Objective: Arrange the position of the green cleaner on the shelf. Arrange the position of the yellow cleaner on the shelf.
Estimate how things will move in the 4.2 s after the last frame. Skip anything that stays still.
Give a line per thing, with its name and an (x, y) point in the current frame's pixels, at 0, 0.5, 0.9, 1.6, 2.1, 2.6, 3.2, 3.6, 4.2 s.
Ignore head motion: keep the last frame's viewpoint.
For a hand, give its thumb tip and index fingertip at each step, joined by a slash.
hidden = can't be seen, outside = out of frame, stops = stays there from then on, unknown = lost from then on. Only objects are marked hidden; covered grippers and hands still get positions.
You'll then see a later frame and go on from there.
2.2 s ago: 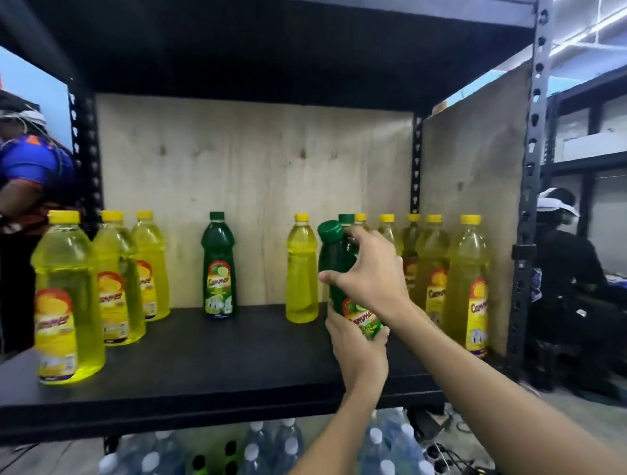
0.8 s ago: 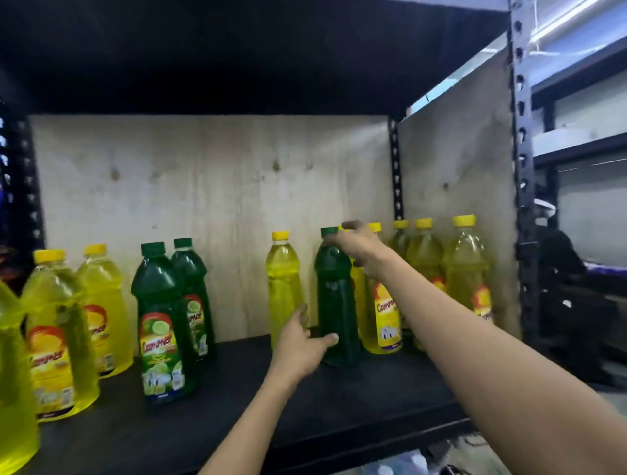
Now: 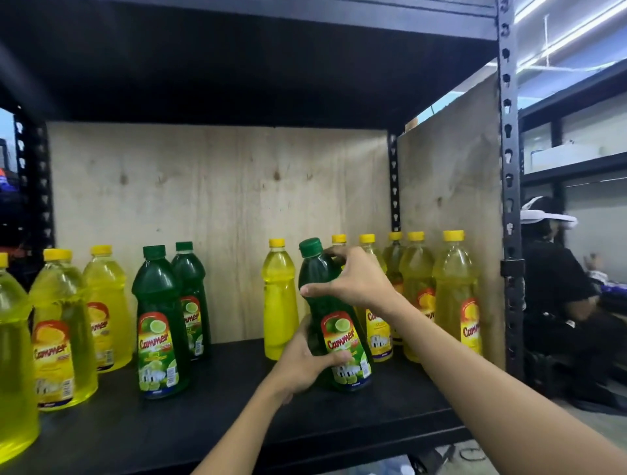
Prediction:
green cleaner bottle: (333, 315) (172, 339) (119, 348) (128, 345) stops
yellow cleaner bottle: (279, 300) (279, 300) (279, 300) (279, 300) (274, 299) (264, 298) (263, 294) (271, 294) (271, 294)
yellow cleaner bottle: (375, 309) (375, 309) (375, 309) (375, 309) (375, 309) (375, 309) (375, 309) (375, 309) (336, 303)
left hand: (352, 357)/(327, 315) (176, 382)/(159, 328) (119, 398)/(111, 347) (266, 345)/(259, 328) (281, 344)/(261, 324) (285, 335)/(247, 321) (279, 338)/(248, 318) (361, 348)/(342, 321) (342, 346)/(324, 324)
right hand: (300, 290)/(320, 255) (148, 286)/(199, 274) (63, 297)/(122, 289) (254, 275)/(296, 259) (256, 278)/(283, 253) (252, 279)/(263, 255) (262, 282)/(266, 255) (356, 253)/(371, 226) (311, 278)/(344, 259)

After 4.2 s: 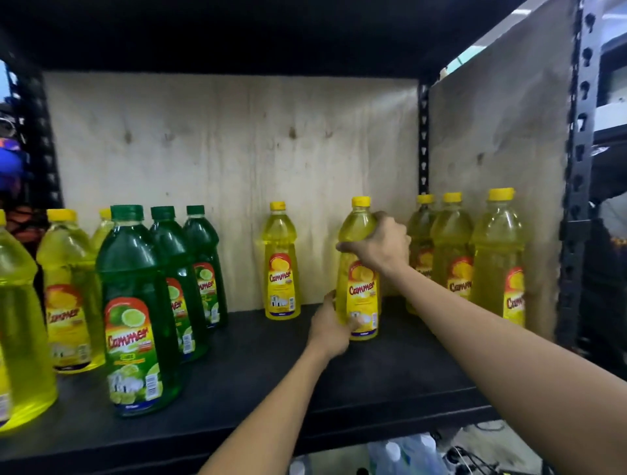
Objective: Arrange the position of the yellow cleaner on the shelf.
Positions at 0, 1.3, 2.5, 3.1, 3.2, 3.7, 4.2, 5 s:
yellow cleaner bottle: (360, 271) (282, 277) stops
yellow cleaner bottle: hidden (364, 260) (265, 304) stops
yellow cleaner bottle: (500, 266) (500, 266) (500, 266) (494, 278) (485, 277) (380, 266) (345, 258) (345, 259)
left hand: (366, 317)/(345, 293) (360, 307)/(335, 285) (314, 360)/(275, 295) (522, 345)/(468, 305) (529, 338)/(469, 305) (396, 317)/(357, 284) (354, 298)/(323, 269) (468, 307)/(437, 281)
right hand: (333, 244)/(369, 223) (350, 247)/(369, 226) (322, 273)/(341, 232) (478, 242)/(518, 215) (458, 245)/(501, 220) (361, 240)/(392, 218) (328, 232)/(349, 220) (428, 227)/(435, 212)

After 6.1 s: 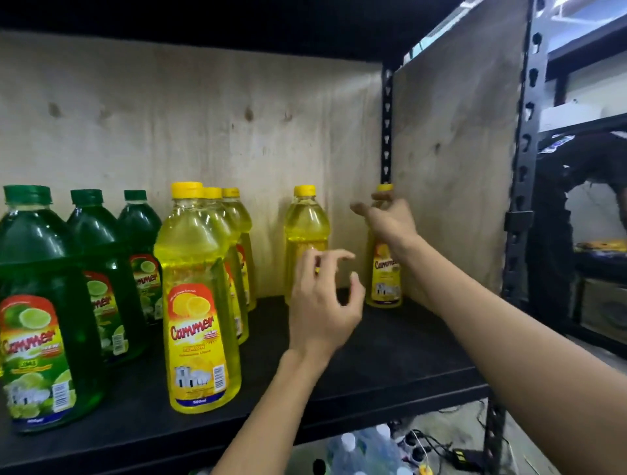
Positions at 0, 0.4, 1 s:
yellow cleaner bottle: (384, 250) (384, 247) (387, 271)
left hand: (356, 274)/(346, 252) (400, 284)/(364, 263) (396, 333)/(359, 297)
right hand: (347, 200)/(369, 198) (357, 217)/(384, 204) (361, 222)/(383, 209)

